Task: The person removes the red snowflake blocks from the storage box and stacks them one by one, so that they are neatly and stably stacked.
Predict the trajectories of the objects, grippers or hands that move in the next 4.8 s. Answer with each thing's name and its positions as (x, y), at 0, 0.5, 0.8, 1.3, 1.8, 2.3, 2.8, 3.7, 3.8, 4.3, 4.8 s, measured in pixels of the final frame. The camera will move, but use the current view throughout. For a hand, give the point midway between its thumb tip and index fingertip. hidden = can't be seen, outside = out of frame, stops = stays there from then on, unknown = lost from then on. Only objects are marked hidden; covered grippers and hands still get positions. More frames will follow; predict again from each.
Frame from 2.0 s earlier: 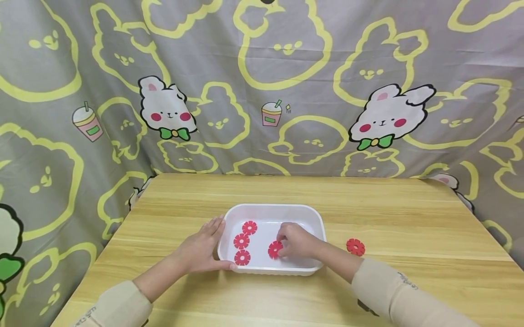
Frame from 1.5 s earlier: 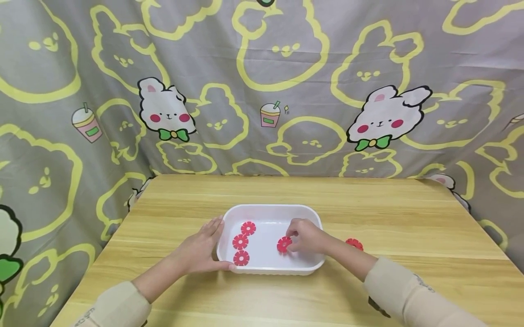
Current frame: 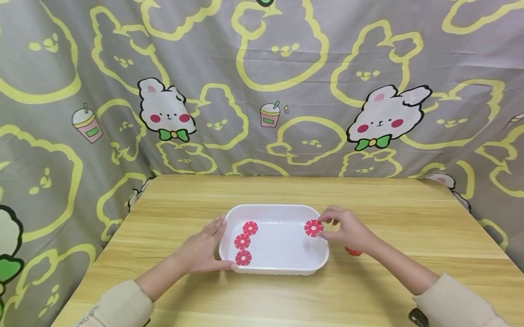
red snowflake block: (314, 228) (335, 229) (346, 238) (353, 245) stops
right hand: (319, 232) (342, 233) (354, 243) (361, 250) (361, 250) (361, 251) (362, 247) (331, 218) (325, 217) (297, 218) (273, 227)

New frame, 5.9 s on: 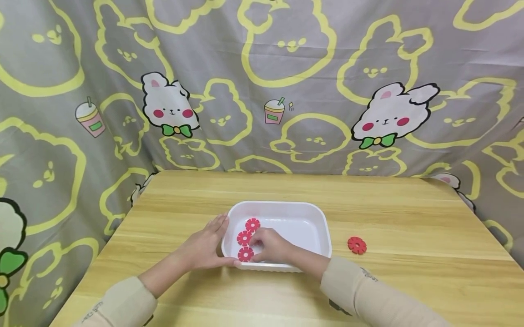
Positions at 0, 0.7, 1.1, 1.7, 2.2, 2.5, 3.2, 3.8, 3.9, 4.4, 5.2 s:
red snowflake block: (246, 254) (246, 254) (248, 254) (261, 255) (273, 255) (282, 253) (298, 246) (313, 238) (317, 235) (337, 229) (356, 241)
right hand: (249, 257) (250, 257) (253, 256) (265, 256) (277, 255) (288, 253) (305, 245) (319, 240) (323, 237) (344, 234) (365, 243)

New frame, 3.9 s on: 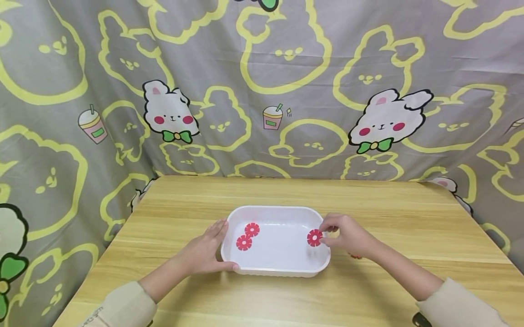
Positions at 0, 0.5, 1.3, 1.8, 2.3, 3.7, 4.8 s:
red snowflake block: (315, 238) (334, 232) (354, 244) stops
right hand: (321, 241) (342, 237) (363, 246) (365, 251) (366, 253) (366, 252) (328, 222)

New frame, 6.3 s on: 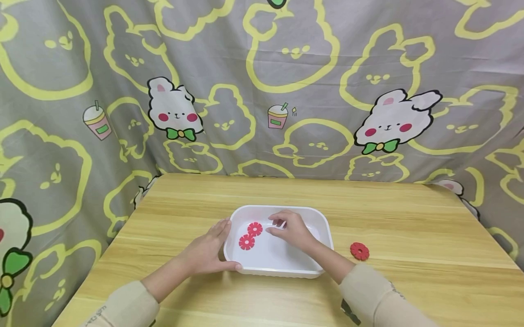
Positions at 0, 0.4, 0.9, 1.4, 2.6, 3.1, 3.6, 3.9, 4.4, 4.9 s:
red snowflake block: (255, 230) (255, 230) (255, 229) (255, 230) (272, 242) (279, 249) (285, 254) (293, 251) (306, 244) (326, 242)
right hand: (268, 227) (260, 228) (258, 231) (258, 234) (274, 244) (282, 251) (289, 255) (298, 253) (313, 249) (332, 247)

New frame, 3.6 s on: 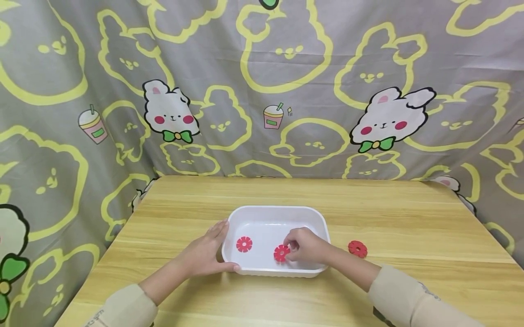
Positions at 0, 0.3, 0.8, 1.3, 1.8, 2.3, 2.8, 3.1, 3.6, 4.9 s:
red snowflake block: (282, 253) (290, 251) (303, 243) (322, 241) (342, 242) (356, 247) stops
right hand: (287, 255) (295, 252) (310, 248) (329, 246) (350, 247) (365, 252) (367, 252) (367, 252) (366, 253) (355, 235)

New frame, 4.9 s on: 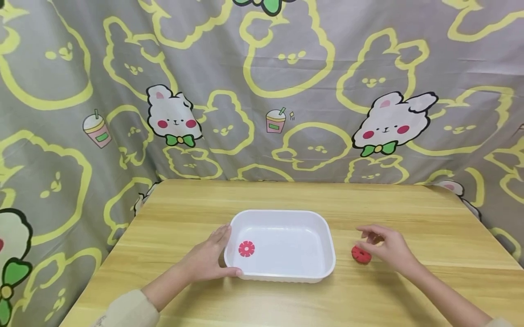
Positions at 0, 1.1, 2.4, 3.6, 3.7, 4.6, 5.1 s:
red snowflake block: (246, 249) (246, 249) (246, 249) (246, 248) (247, 248) (262, 249) (276, 245)
right hand: (358, 239) (300, 232) (250, 238) (249, 250) (250, 250) (264, 251) (279, 247)

